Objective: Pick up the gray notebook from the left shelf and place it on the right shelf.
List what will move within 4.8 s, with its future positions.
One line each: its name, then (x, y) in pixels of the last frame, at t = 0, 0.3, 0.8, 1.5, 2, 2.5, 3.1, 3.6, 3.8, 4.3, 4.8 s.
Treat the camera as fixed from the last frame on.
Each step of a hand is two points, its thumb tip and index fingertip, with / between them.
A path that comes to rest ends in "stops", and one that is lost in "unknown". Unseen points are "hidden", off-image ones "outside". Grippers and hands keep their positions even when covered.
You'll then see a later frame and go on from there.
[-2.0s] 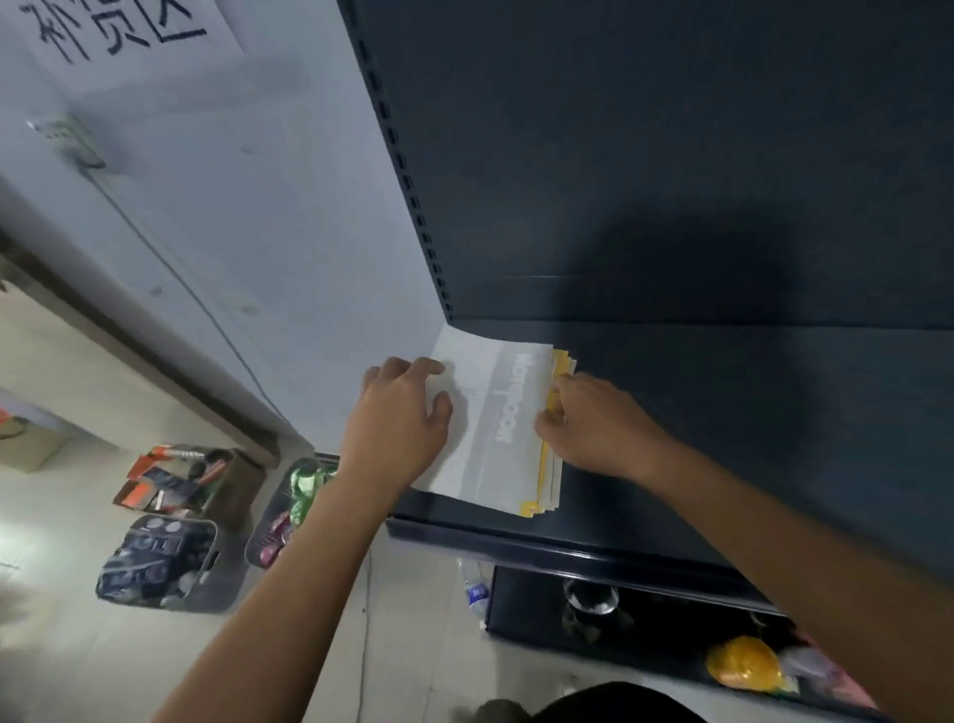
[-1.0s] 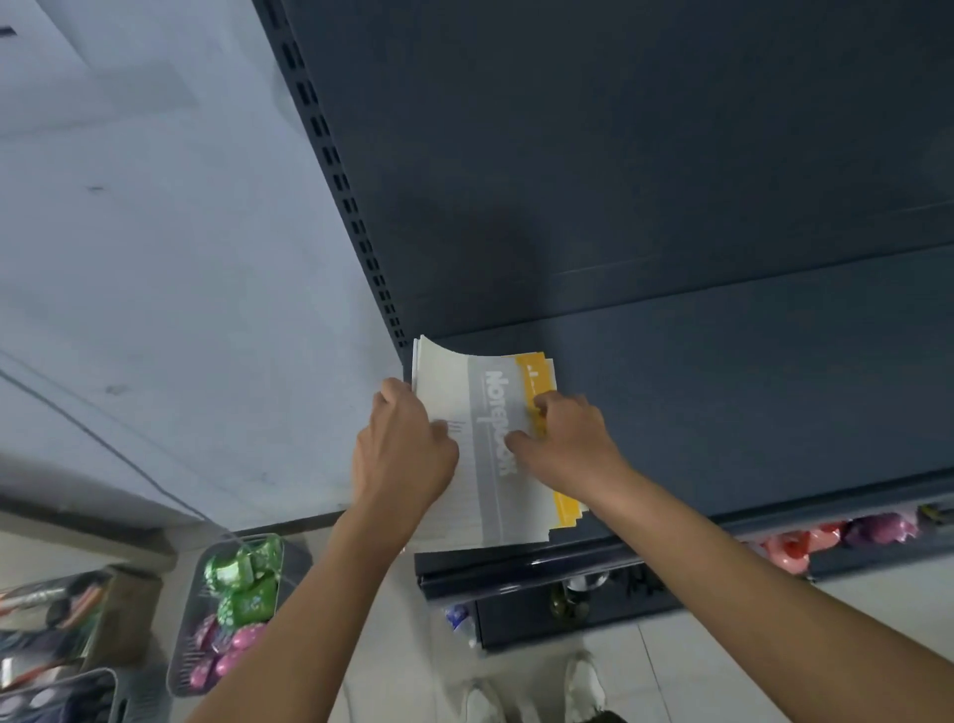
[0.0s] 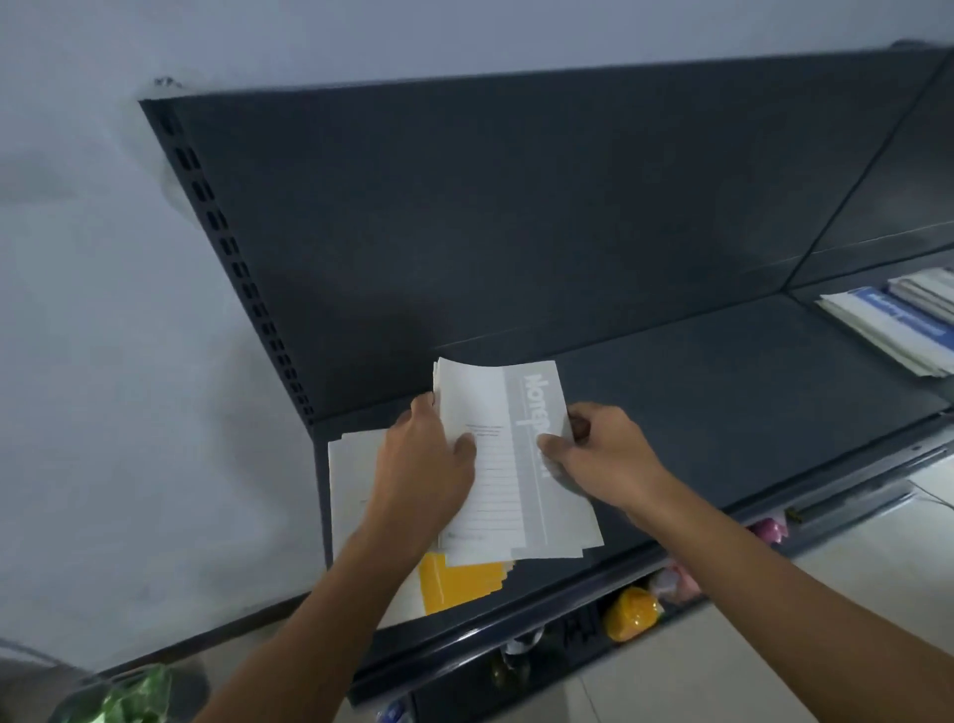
gray notebook bundle: (507, 461) (679, 435) outside outside outside outside outside outside outside outside outside
left hand: (464, 427)/(439, 392) (632, 399)/(600, 367) (944, 389)/(905, 368) outside outside outside outside outside outside outside outside
right hand: (545, 437)/(545, 434) (710, 416)/(712, 415) outside outside outside outside outside outside outside outside outside/(944, 282)

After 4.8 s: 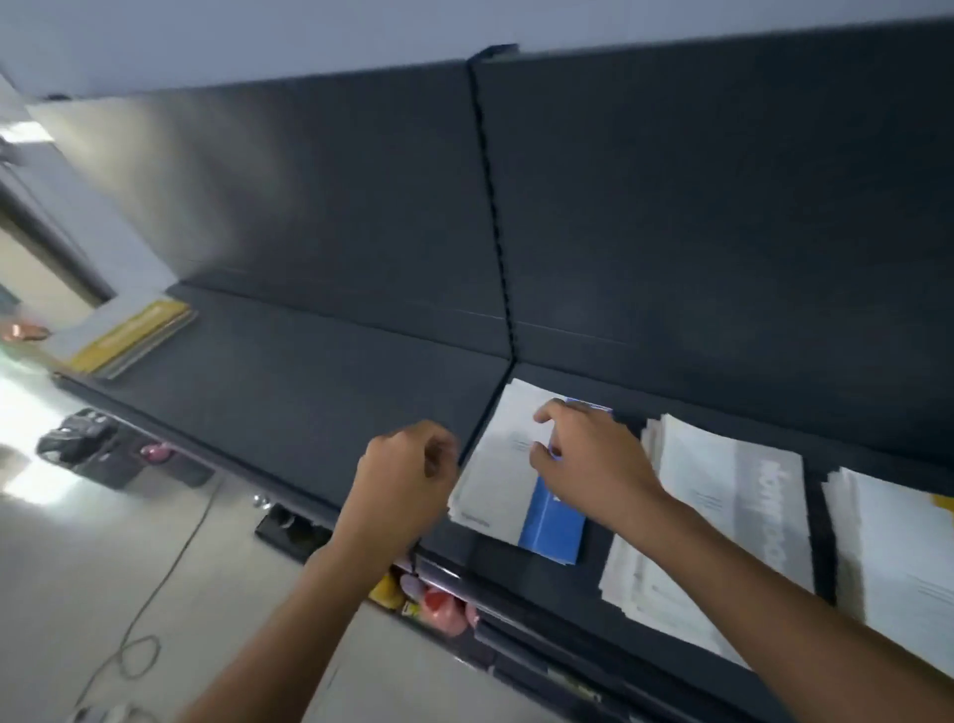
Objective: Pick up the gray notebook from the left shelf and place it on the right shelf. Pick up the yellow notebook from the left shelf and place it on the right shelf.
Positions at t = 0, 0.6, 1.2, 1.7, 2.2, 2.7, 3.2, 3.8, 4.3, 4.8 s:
yellow notebook bundle: (113, 329) (113, 329) (113, 329) (113, 329) (113, 329) (113, 329) (108, 336) (98, 339) (93, 340) (80, 325)
left hand: (440, 453)/(454, 453) (97, 482)/(124, 474) outside outside outside/(16, 319) (64, 296)/(80, 294) (94, 315)/(106, 312) (89, 319)/(91, 318) (78, 319)/(82, 322) (63, 293)/(62, 298)
right hand: (535, 435)/(535, 411) (181, 442)/(184, 428) (4, 427)/(12, 419) (25, 356)/(31, 354) (71, 311)/(73, 309) (107, 319)/(117, 315) (110, 326)/(130, 336) (92, 335)/(124, 329) (98, 334)/(121, 338) (87, 324)/(127, 324)

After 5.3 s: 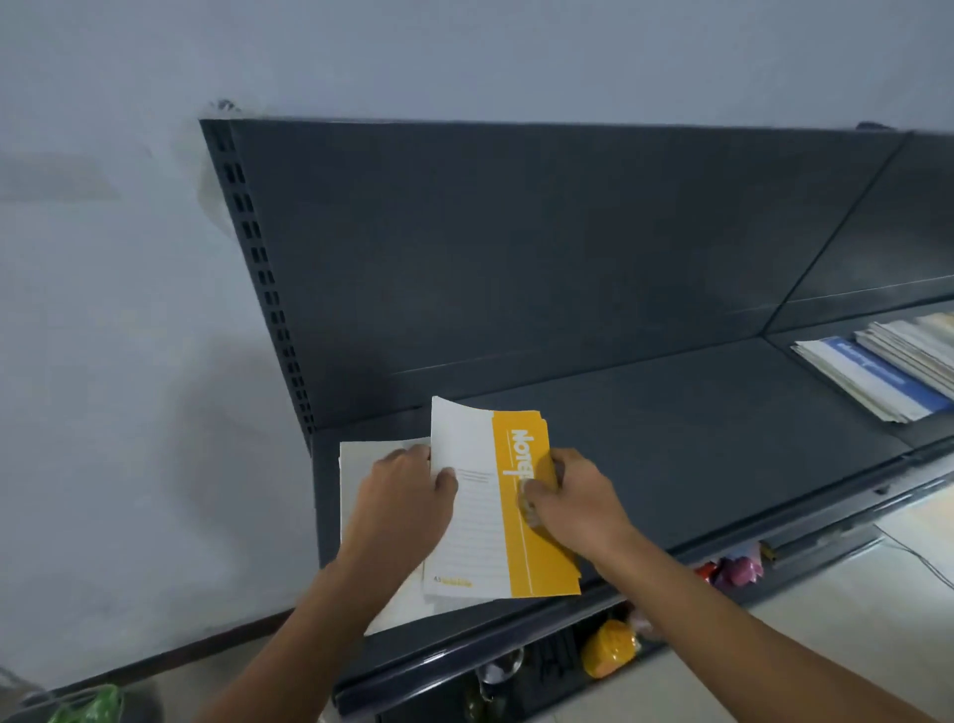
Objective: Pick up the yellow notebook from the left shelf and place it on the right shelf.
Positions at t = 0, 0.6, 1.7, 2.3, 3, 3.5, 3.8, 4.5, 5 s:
yellow notebook bundle: (495, 501) (733, 478) outside outside outside outside outside outside outside
left hand: (438, 458)/(433, 479) (697, 431)/(675, 428) outside outside outside outside outside outside outside
right hand: (530, 479)/(534, 461) (779, 465)/(788, 455) outside outside outside outside outside outside outside

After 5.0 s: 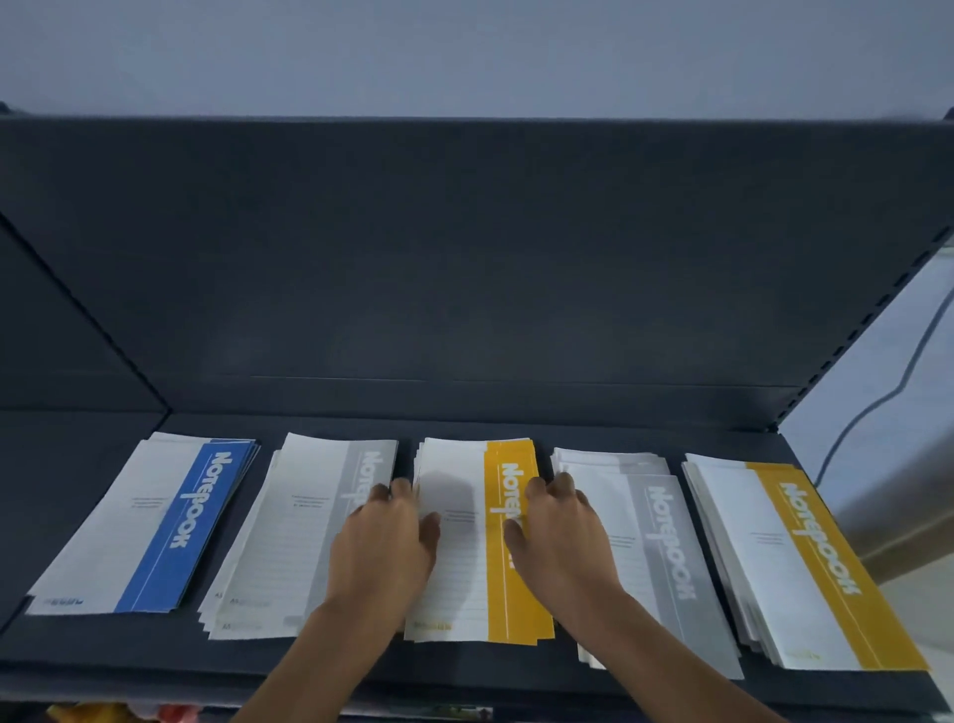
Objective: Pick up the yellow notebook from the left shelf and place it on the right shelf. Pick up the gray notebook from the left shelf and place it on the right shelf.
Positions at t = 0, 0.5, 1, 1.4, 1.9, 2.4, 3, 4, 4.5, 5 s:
left hand: (440, 499)/(413, 478) (357, 509)/(349, 491) outside outside outside outside outside outside outside outside
right hand: (511, 505)/(523, 485) (432, 499)/(431, 480) (28, 575)/(32, 548) outside outside outside outside outside outside outside

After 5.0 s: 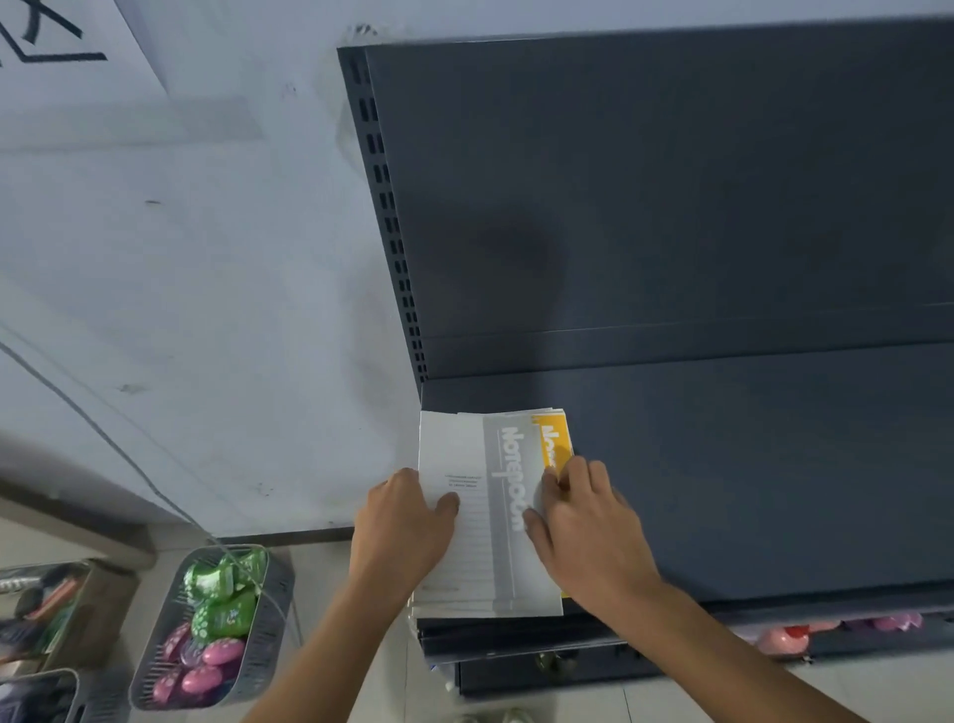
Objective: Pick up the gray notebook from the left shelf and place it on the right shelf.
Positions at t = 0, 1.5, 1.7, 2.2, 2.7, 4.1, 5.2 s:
gray notebook bundle: (484, 514) (721, 496) (862, 528) outside outside outside outside
left hand: (447, 486)/(427, 493) (685, 437)/(659, 421) (827, 457)/(799, 452) outside outside outside outside
right hand: (524, 504)/(546, 473) (778, 475)/(793, 485) (931, 513)/(951, 524) outside outside outside outside

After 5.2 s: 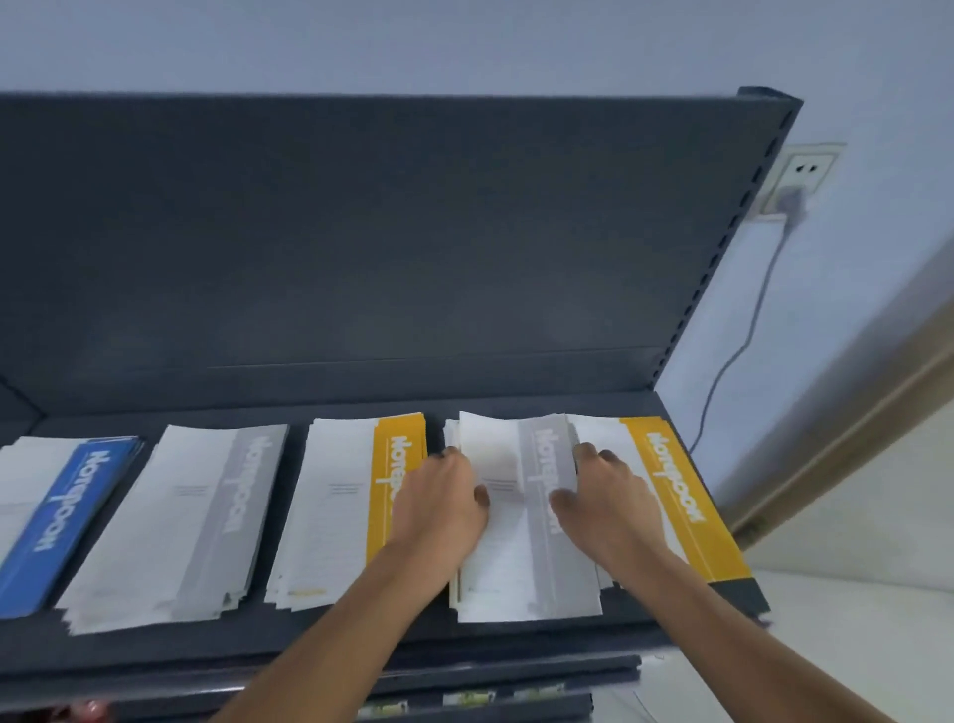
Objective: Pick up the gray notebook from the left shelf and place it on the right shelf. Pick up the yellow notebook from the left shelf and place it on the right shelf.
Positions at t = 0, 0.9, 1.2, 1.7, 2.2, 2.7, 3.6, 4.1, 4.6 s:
left hand: (478, 472)/(458, 466) (409, 495)/(393, 475) (199, 552)/(189, 539) outside outside outside outside outside outside
right hand: (565, 484)/(573, 461) (469, 498)/(461, 477) (283, 537)/(271, 511) outside outside outside outside outside outside

